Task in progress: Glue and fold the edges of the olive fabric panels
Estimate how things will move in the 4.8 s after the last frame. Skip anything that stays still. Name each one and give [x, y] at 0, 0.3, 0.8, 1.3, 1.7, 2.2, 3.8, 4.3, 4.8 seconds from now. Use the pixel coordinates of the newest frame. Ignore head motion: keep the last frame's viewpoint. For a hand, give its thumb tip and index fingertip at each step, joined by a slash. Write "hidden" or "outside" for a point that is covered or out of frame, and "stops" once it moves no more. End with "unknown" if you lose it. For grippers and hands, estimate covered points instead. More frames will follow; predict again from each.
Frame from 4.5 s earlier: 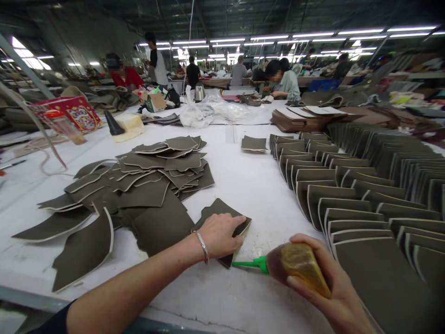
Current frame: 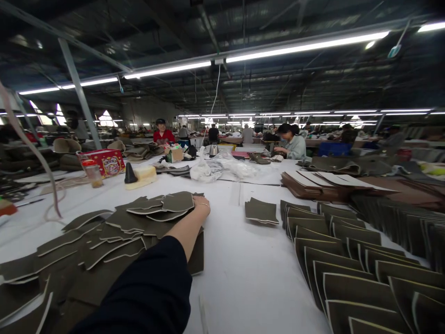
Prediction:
olive fabric panel with tab: hidden hidden [212, 236] outside outside outside outside outside outside
olive fabric panel with tab: hidden hidden [211, 232] outside outside [200, 329] stops

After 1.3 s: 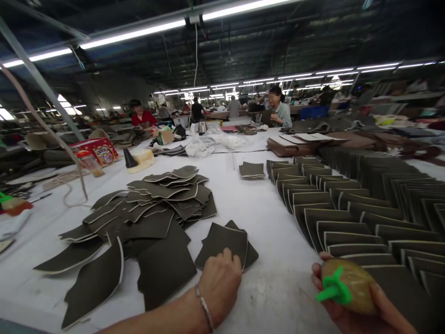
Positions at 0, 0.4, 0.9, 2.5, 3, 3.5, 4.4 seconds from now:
amber glue bottle with green nozzle: [346, 286] [352, 285] [356, 289] hidden hidden [338, 299] [299, 282]
olive fabric panel with tab: [238, 246] [234, 261] [228, 283] [222, 262] [221, 257] stops
olive fabric panel with tab: [222, 247] [225, 224] [227, 219] stops
left hand: [228, 271]/[233, 268] [240, 251]/[240, 255] [240, 330]/[243, 297] [240, 296]/[240, 277] [234, 278]/[239, 266] [236, 265]/[244, 262] [238, 272]/[245, 260]

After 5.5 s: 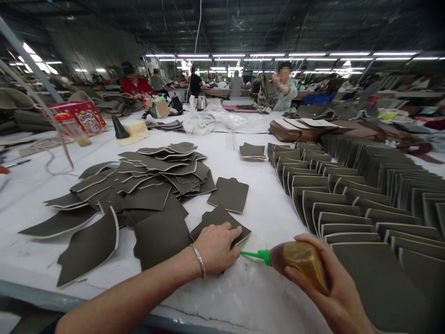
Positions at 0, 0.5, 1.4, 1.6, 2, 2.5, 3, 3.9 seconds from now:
amber glue bottle with green nozzle: [296, 263] [292, 270] [296, 274] [289, 284] [286, 282] [299, 263] [293, 267] [325, 267]
left hand: [236, 247]/[243, 232] [235, 245]/[243, 231] [236, 245]/[242, 230] [235, 244]/[242, 231] [236, 244]/[243, 231] [235, 243]/[243, 230] [236, 243]/[242, 231] [227, 228]/[230, 216]
right hand: [290, 261]/[297, 240] [285, 276]/[292, 251] [289, 276]/[297, 252] [285, 280]/[291, 257] [285, 282]/[292, 257] [292, 263]/[302, 244] [292, 261]/[298, 244] [339, 257]/[321, 246]

